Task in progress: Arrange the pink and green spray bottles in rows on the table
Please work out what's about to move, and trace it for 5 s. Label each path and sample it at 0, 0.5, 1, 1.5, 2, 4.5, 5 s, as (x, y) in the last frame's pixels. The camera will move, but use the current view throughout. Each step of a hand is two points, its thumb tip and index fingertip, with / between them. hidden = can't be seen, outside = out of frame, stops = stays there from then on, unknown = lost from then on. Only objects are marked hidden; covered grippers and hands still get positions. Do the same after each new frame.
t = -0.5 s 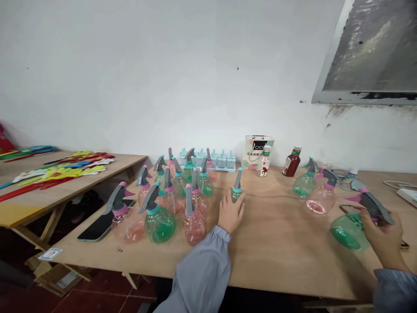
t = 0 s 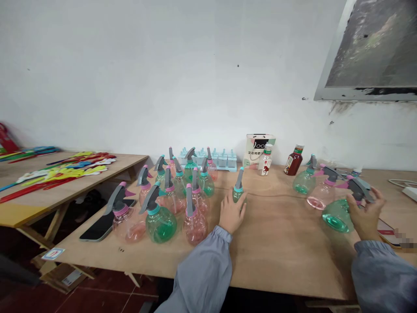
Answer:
green spray bottle with pink collar: (350, 220) (342, 211) stops
green spray bottle with teal collar: (238, 193) (263, 211) (276, 218) (276, 228) (271, 227) (378, 240) (378, 240)
pink spray bottle: (194, 223) (194, 223) (194, 220) (237, 200) (233, 202) (271, 208) (269, 210)
pink spray bottle: (199, 199) (199, 199) (199, 199) (199, 199) (199, 199) (212, 197) (212, 197)
left hand: (242, 204)/(246, 191) (267, 231)/(276, 217) (204, 219)/(187, 205) (243, 210)/(236, 194) (241, 209)/(234, 197) (219, 199)/(211, 192) (219, 198)/(212, 191)

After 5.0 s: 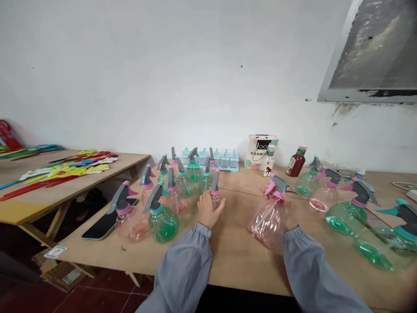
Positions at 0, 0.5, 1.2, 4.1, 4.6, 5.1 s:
pink spray bottle: (272, 212) (270, 213) (288, 198) (288, 180) stops
pink spray bottle: (215, 197) (215, 197) (215, 197) (264, 225) (284, 209) (301, 194)
green spray bottle with teal collar: (207, 181) (207, 181) (207, 181) (223, 190) (223, 190) (227, 193)
left hand: (221, 199)/(214, 192) (221, 199)/(214, 192) (222, 199)/(215, 192) (228, 197)/(217, 182) (228, 197)/(217, 182) (234, 202)/(222, 184)

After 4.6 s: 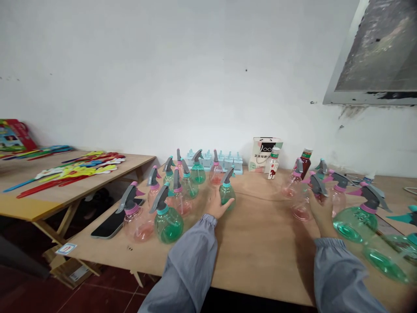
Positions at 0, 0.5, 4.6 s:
pink spray bottle: (290, 211) (307, 197) (307, 197)
green spray bottle with teal collar: (227, 191) (231, 195) (329, 217)
pink spray bottle: (216, 171) (216, 171) (239, 203)
left hand: (232, 199)/(221, 184) (238, 204)/(226, 186) (242, 213)/(248, 202)

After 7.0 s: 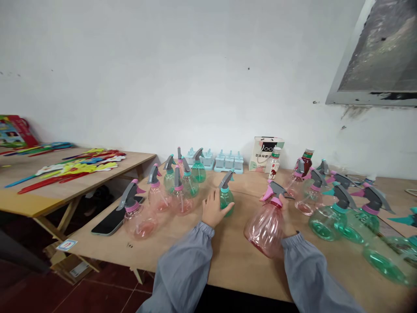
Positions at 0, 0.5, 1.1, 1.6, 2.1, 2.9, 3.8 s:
pink spray bottle: (267, 225) (344, 259) (358, 254) stops
green spray bottle with teal collar: (225, 198) (226, 199) (233, 203) (251, 217) (250, 221) (248, 228) (273, 200)
left hand: (231, 202)/(220, 188) (231, 203)/(221, 188) (237, 213)/(228, 194) (195, 216)/(181, 203) (188, 198)/(166, 186) (193, 194)/(179, 184) (195, 195)/(182, 183)
right hand: (275, 193)/(266, 199) (346, 235)/(346, 227) (315, 240)/(323, 225) (252, 197)/(252, 192) unknown

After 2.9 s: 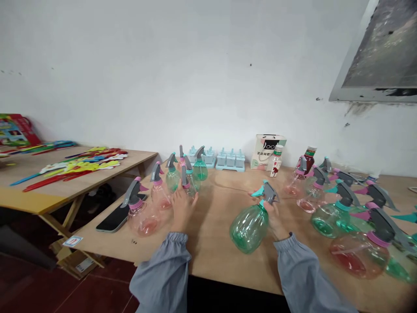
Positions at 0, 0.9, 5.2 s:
green spray bottle with teal collar: (250, 225) (274, 198) (274, 180)
pink spray bottle: (186, 194) (188, 194) (291, 197)
green spray bottle with teal collar: (192, 178) (192, 178) (250, 217)
left hand: (195, 192)/(181, 182) (197, 193)/(184, 181) (213, 171)/(212, 171)
right hand: (261, 200)/(253, 196) (269, 202)/(282, 193) (248, 206)/(247, 193)

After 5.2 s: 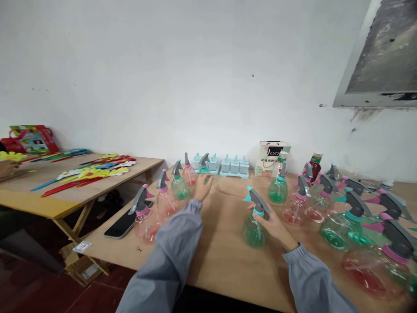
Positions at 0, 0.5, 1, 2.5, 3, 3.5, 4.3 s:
green spray bottle with teal collar: (255, 226) (264, 238) (262, 237) (312, 236) (309, 229) stops
green spray bottle with teal collar: (204, 172) (213, 185) (217, 199) (220, 201) (233, 214) (252, 224) (254, 238)
pink spray bottle: (147, 223) (147, 223) (147, 223) (147, 223) (147, 223) (147, 223) (217, 207)
left hand: (217, 178)/(217, 177) (219, 191)/(220, 181) (223, 208)/(225, 196) (225, 209)/(227, 197) (239, 225)/(242, 209) (177, 224)/(165, 213) (222, 215)/(214, 200)
right hand: (253, 214)/(251, 200) (265, 209)/(259, 203) (273, 204)/(263, 202) (320, 224)/(316, 217) (274, 229)/(281, 211) (258, 198)/(257, 195) (260, 200)/(255, 203)

